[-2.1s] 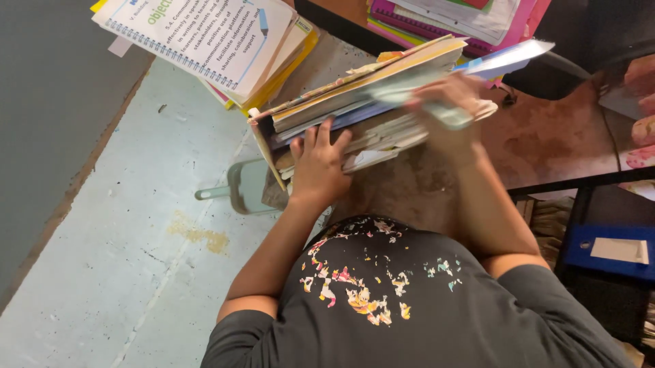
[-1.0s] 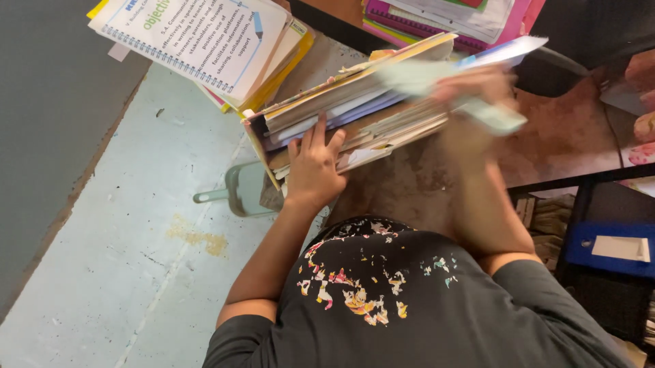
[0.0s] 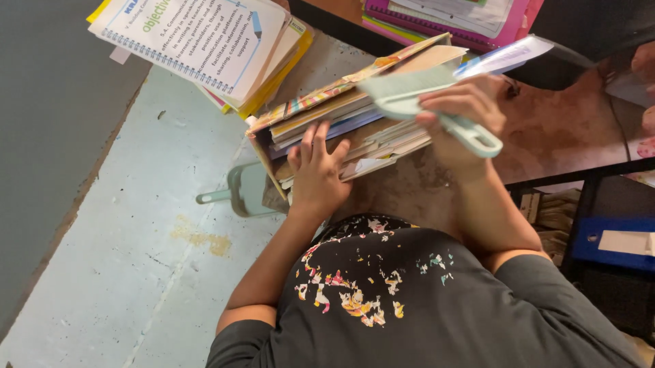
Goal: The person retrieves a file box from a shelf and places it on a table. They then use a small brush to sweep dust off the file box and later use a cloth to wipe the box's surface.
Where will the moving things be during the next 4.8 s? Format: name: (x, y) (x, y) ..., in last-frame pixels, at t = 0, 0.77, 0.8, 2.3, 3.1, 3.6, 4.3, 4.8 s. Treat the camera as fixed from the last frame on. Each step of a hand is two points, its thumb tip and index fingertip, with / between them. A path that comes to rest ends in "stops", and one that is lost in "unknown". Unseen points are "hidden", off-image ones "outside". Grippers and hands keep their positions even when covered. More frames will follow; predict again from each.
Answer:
mint green hand brush: (425, 100) (516, 58) (522, 59) (514, 66) (508, 64) (512, 49) (344, 109) (359, 109)
file box filled with papers and folders: (358, 118) (353, 111) (353, 111) (358, 118) (360, 115) (354, 109) stops
left hand: (348, 174)/(346, 147) (327, 168)/(334, 136) (326, 169)/(335, 137) (335, 175)/(340, 154) (337, 174)/(345, 153) (339, 158)/(341, 137) (335, 158)/(342, 133) (337, 153)/(340, 128)
right hand: (415, 117)/(423, 107) (520, 40)/(539, 54) (519, 41)/(533, 54) (522, 67)/(508, 75) (508, 59)/(513, 71) (491, 41)/(509, 51) (336, 113)/(344, 110) (365, 110)/(365, 110)

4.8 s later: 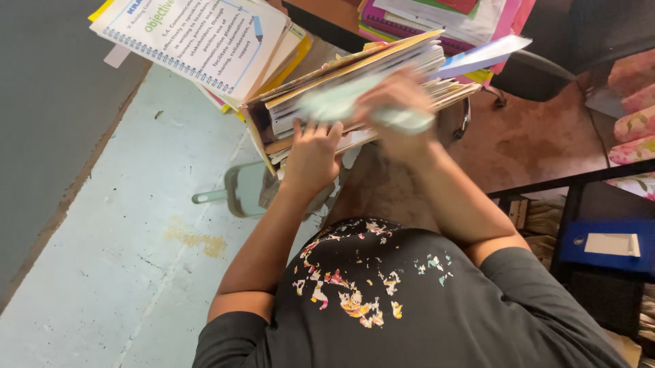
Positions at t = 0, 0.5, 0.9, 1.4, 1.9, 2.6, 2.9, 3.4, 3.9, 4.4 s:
mint green hand brush: (358, 106) (534, 42) (364, 91) (454, 48) (462, 49) (409, 74) (371, 84) (497, 44) (396, 59) (501, 33)
left hand: (334, 151)/(337, 126) (334, 163)/(338, 132) (333, 166)/(337, 134) (332, 159)/(333, 130) (334, 161)/(333, 130) (334, 150)/(328, 123) (330, 160)/(330, 127) (331, 163)/(331, 132) (335, 164)/(333, 133) (323, 157)/(332, 128)
right hand: (364, 107)/(364, 107) (533, 27)/(548, 39) (381, 95)/(377, 78) (467, 54)/(465, 40) (495, 48)/(499, 28) (420, 85)/(417, 74) (383, 96)/(380, 83) (534, 42)/(533, 31) (421, 62)/(419, 55) (496, 34)/(483, 32)

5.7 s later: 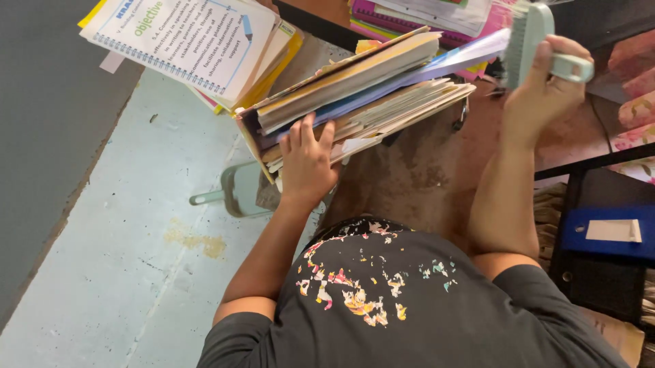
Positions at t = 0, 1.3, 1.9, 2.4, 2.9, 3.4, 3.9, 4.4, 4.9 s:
mint green hand brush: (539, 51) (553, 53) (454, 85) (434, 96) (385, 133) (488, 85) (536, 81) (432, 121) (433, 110)
left hand: (327, 160)/(331, 124) (330, 151)/(342, 136) (326, 155)/(340, 145) (334, 155)/(339, 145) (328, 159)/(336, 156) (330, 160)/(341, 151) (334, 158)/(340, 148) (339, 155)/(343, 143) (333, 153)/(341, 138)
right hand: (547, 43)/(550, 47) (561, 35)/(572, 33) (467, 96)/(462, 90) (434, 85)/(440, 91) (404, 120)/(410, 126) (489, 81)/(501, 90) (546, 71)/(555, 77) (437, 113)/(443, 120) (444, 103)/(452, 113)

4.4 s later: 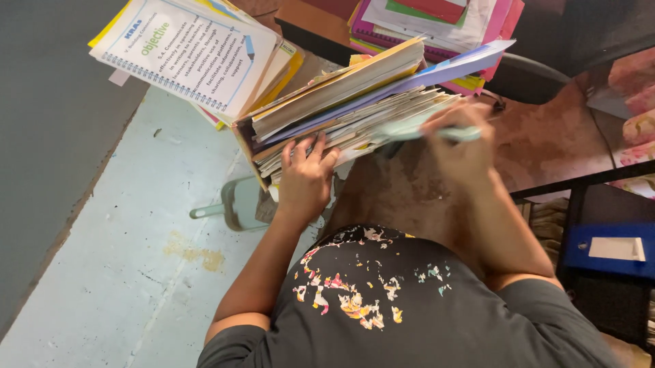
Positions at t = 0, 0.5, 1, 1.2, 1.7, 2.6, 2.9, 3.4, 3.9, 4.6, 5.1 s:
mint green hand brush: (420, 130) (418, 119) (513, 72) (432, 99) (448, 92) (376, 121) (463, 88) (278, 164) (459, 73) (456, 66) (475, 50)
file box filled with papers and folders: (343, 112) (341, 107) (341, 104) (344, 104) (348, 105) (346, 107) (343, 107) (334, 101) (333, 106) (334, 104) (332, 98)
left hand: (331, 164)/(335, 152) (325, 162)/(333, 147) (327, 160)/(335, 144) (330, 158)/(336, 146) (327, 162)/(337, 144) (328, 160)/(338, 152) (324, 162)/(338, 148) (325, 161)/(326, 146) (316, 158)/(324, 138) (318, 151)/(320, 132) (323, 137)/(319, 127)
right hand: (424, 122)/(430, 129) (428, 112)/(435, 121) (517, 56)/(519, 70) (433, 100)/(437, 108) (452, 82)/(461, 89) (390, 109)/(391, 119) (467, 78)/(469, 84) (292, 171)/(286, 170) (454, 60)/(463, 69) (456, 59)/(456, 71) (483, 39)/(492, 50)

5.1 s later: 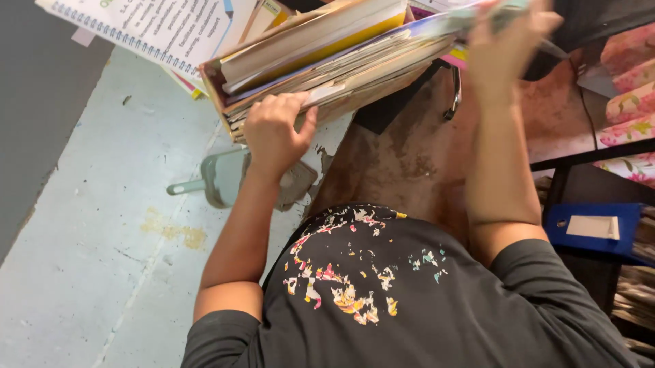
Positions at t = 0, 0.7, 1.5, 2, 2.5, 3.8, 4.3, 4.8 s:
mint green hand brush: (481, 14) (349, 91) (513, 30) (406, 38) (486, 31) (334, 78) (384, 68) (275, 105)
left hand: (312, 107)/(307, 96) (295, 80)/(301, 75) (295, 101)/(296, 82) (303, 116)/(316, 101) (306, 108)/(316, 104) (303, 113)/(314, 108) (305, 114)/(313, 111) (299, 117)/(307, 121)
right hand: (490, 2)/(499, 14) (358, 94)/(361, 97) (535, 31)/(534, 33) (428, 48)/(436, 41) (496, 17)/(504, 18) (344, 60)/(352, 69) (392, 50)/(405, 56) (280, 93)/(293, 94)

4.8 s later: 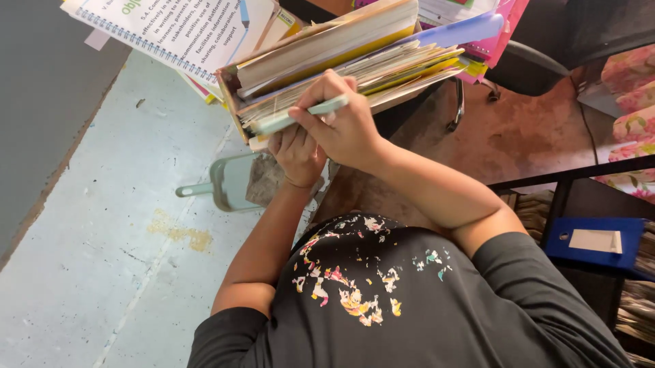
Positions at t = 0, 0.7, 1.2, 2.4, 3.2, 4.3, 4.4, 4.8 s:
mint green hand brush: (292, 117) (443, 19) (326, 97) (477, 18) (467, 30) (291, 102) (323, 93) (402, 50)
left hand: (310, 129)/(317, 132) (317, 125)/(327, 120) (319, 126)/(325, 123) (322, 124)/(328, 121) (321, 122)/(329, 122) (314, 125)/(319, 130) (318, 124)/(324, 124) (323, 125)/(330, 123)
right hand: (297, 106)/(309, 107) (474, 11)/(481, 27) (332, 86)/(338, 84) (473, 6)/(487, 16) (466, 22)/(477, 34) (297, 100)/(307, 97) (327, 88)/(332, 85) (402, 42)/(409, 45)

